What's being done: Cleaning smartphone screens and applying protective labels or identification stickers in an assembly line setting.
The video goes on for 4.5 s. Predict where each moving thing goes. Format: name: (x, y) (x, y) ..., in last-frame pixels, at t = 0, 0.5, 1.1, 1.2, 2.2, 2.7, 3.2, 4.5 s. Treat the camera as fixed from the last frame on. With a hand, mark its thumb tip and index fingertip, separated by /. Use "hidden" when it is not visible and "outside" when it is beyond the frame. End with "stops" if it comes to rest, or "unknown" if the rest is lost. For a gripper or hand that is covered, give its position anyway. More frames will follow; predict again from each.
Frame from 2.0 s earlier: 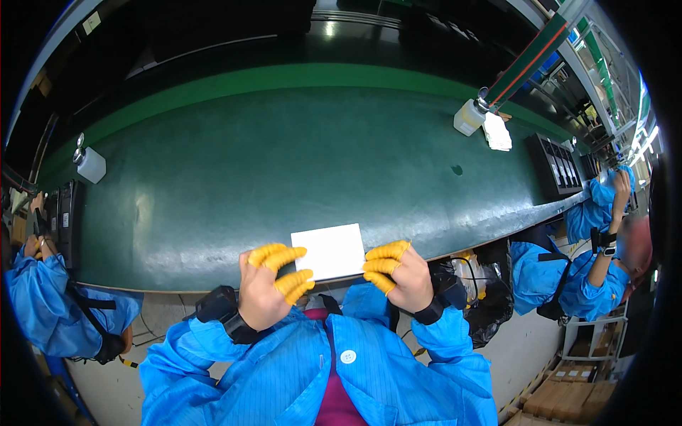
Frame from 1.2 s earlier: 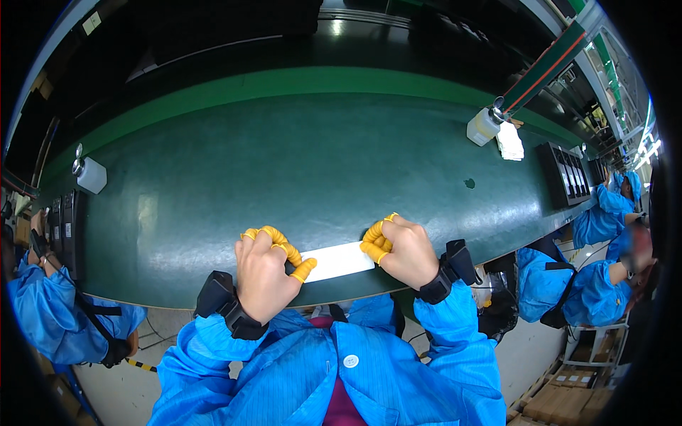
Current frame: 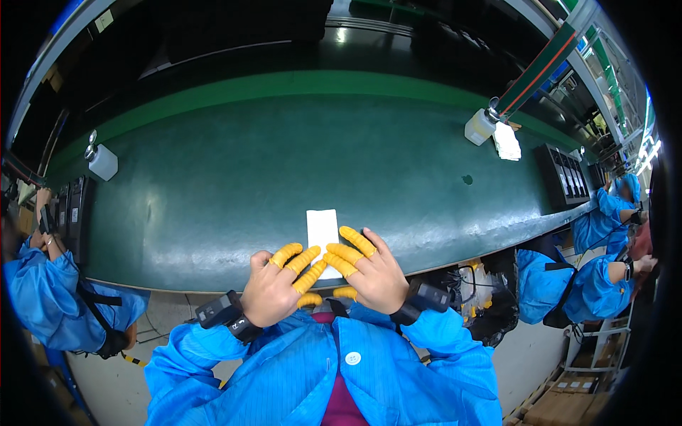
white wiping cloth: (323, 241) (332, 248) (332, 250) (332, 250) (334, 266) (337, 268) (370, 234) outside
left hand: (316, 301)/(321, 267) (319, 262)/(315, 250) (324, 297)/(328, 266) (324, 297)/(327, 265) (321, 304)/(325, 277) (330, 280)/(327, 264) (337, 256)/(333, 236) (152, 234)/(156, 223)
right hand: (343, 291)/(332, 260) (340, 266)/(346, 256) (344, 254)/(352, 239) (343, 254)/(351, 239) (347, 301)/(341, 276) (341, 287)/(342, 247) (384, 235)/(387, 220) outside

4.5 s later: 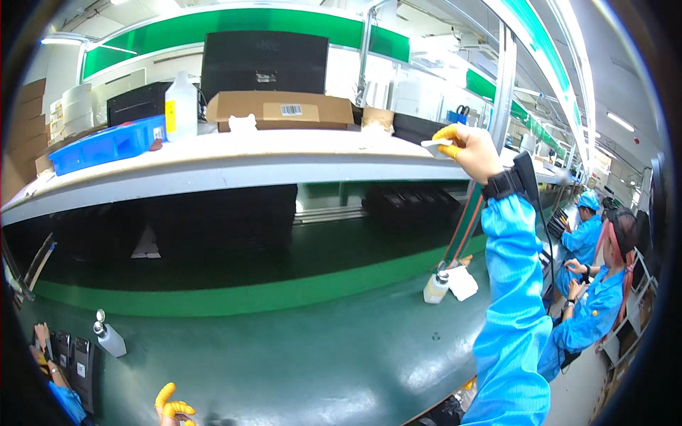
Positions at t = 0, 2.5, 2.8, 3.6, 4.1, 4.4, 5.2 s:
white wiping cloth: (437, 143) hidden hidden hidden (294, 145) (257, 122) hidden
left hand: (191, 421)/(190, 412) outside outside outside outside outside outside/(226, 420)

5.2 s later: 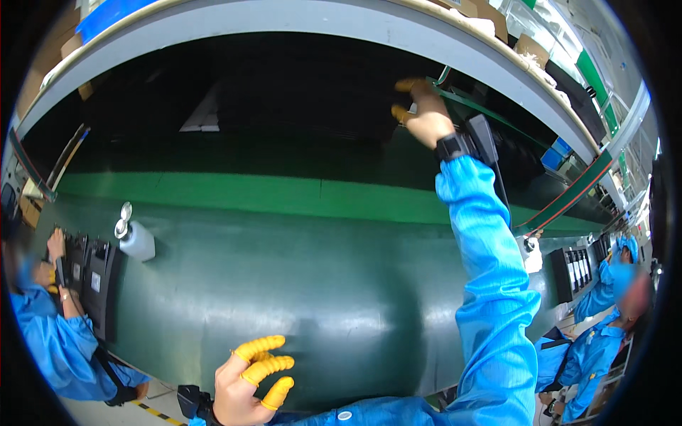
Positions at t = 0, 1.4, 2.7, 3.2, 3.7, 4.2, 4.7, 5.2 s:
black foam tray: hidden hidden (372, 320) (378, 340) (387, 341) stops
gray smartphone with white label: hidden hidden (348, 392) (348, 392) (318, 361) (299, 345) (282, 301) (282, 301)
gray smartphone with white label: hidden hidden (410, 379) (410, 379) (410, 379) (410, 379) (386, 362) (369, 347)
gray smartphone with white label: hidden hidden (436, 350) (436, 350) (436, 350) (436, 350) (440, 354) (453, 361)
gray smartphone with white label: hidden hidden (471, 338) (471, 338) (467, 335) (468, 328) (466, 292) (466, 292)
left hand: (287, 383)/(286, 365) (297, 341)/(299, 330) (240, 315)/(225, 304) (225, 354)/(211, 341) (294, 302)/(281, 290) (296, 291)/(279, 284) (361, 294)/(352, 287) (376, 297)/(361, 287)
right hand: (395, 109)/(398, 82) (418, 139)/(424, 122) (467, 320)/(483, 312) (484, 327)/(493, 321) (441, 297)/(450, 287) (449, 291)/(467, 277) (406, 295)/(416, 286) (393, 303)/(417, 283)

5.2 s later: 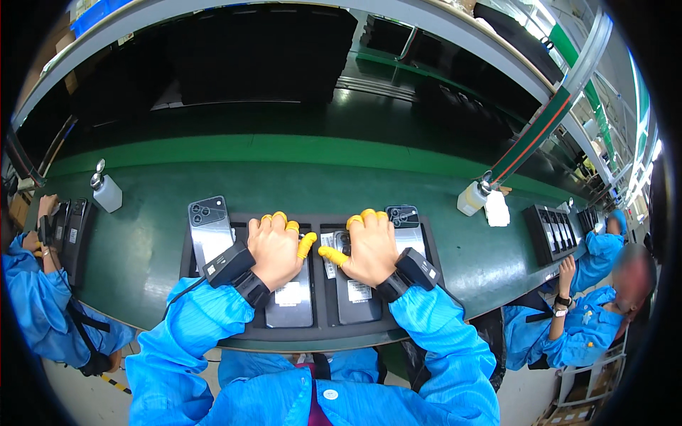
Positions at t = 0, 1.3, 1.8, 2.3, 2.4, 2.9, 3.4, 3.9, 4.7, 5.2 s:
gray smartphone with white label: (212, 239) (230, 246) (232, 246) (221, 237) stops
gray smartphone with white label: (290, 282) (289, 237) stops
gray smartphone with white label: (357, 279) (339, 245) stops
left hand: (308, 238)/(293, 230) (245, 200)/(219, 181) (243, 199)/(229, 185) (345, 209)/(345, 187) (345, 201)/(342, 188) (367, 216)/(361, 209) (347, 215)/(343, 202) (374, 261)/(380, 186) (343, 298)/(376, 280) (271, 231)/(262, 169)
right hand: (328, 247)/(353, 227) (383, 209)/(403, 193) (389, 208)/(403, 195) (289, 277)/(260, 225) (285, 276)/(260, 236) (298, 273)/(269, 242) (334, 209)/(336, 162) (307, 214)/(306, 199) (293, 214)/(287, 191) (365, 210)/(366, 198)

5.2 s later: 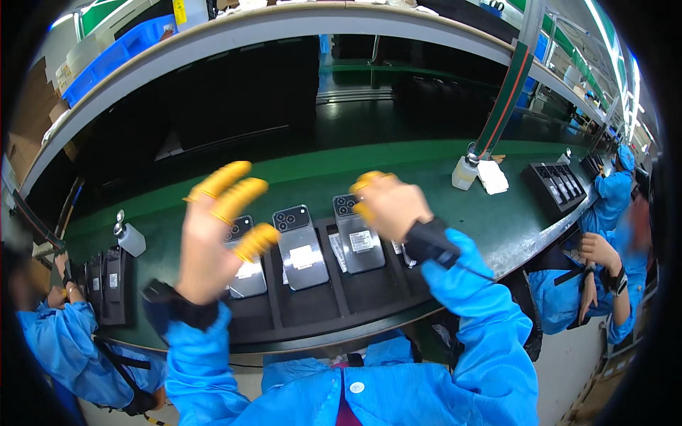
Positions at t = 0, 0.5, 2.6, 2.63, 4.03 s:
clear protective film: hidden (412, 234) (438, 206) (443, 203) (366, 225)
left hand: (276, 237)/(259, 187) (311, 281)/(317, 256) (426, 310)/(427, 271) (426, 310)/(427, 271) (374, 314)/(371, 274)
right hand: (362, 207)/(360, 196) (418, 273)/(421, 261) (462, 216)/(461, 215) (463, 213)/(463, 211) (372, 251)/(372, 249)

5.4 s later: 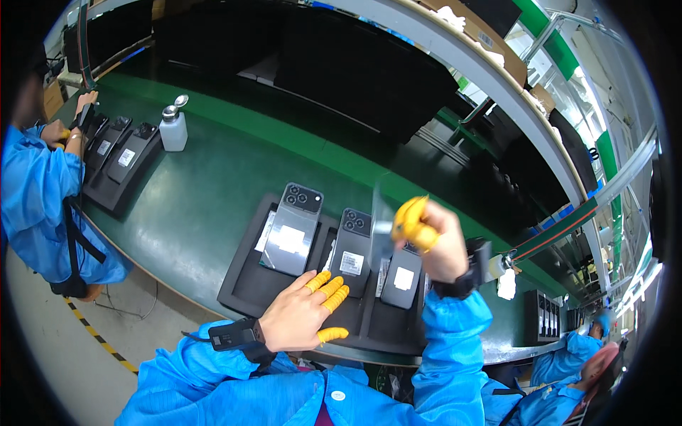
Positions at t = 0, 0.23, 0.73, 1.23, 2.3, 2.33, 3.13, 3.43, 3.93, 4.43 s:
clear protective film: (382, 222) (322, 193) (290, 209) (457, 278) (416, 379) (423, 383) hidden hidden hidden hidden
left hand: (345, 330)/(344, 287) (345, 345)/(350, 307) (296, 315)/(294, 282) (293, 308)/(288, 265) (265, 299)/(257, 256) (270, 301)/(259, 255) (269, 292)/(274, 252) (270, 296)/(273, 256) unknown
right hand: (391, 235)/(390, 229) (294, 237)/(300, 225) (287, 243)/(288, 241) (494, 294)/(493, 291) (427, 376)/(418, 377) (439, 378)/(430, 379) (540, 290)/(542, 290) (569, 168)/(572, 165) (545, 122)/(553, 126) (555, 131)/(554, 125)

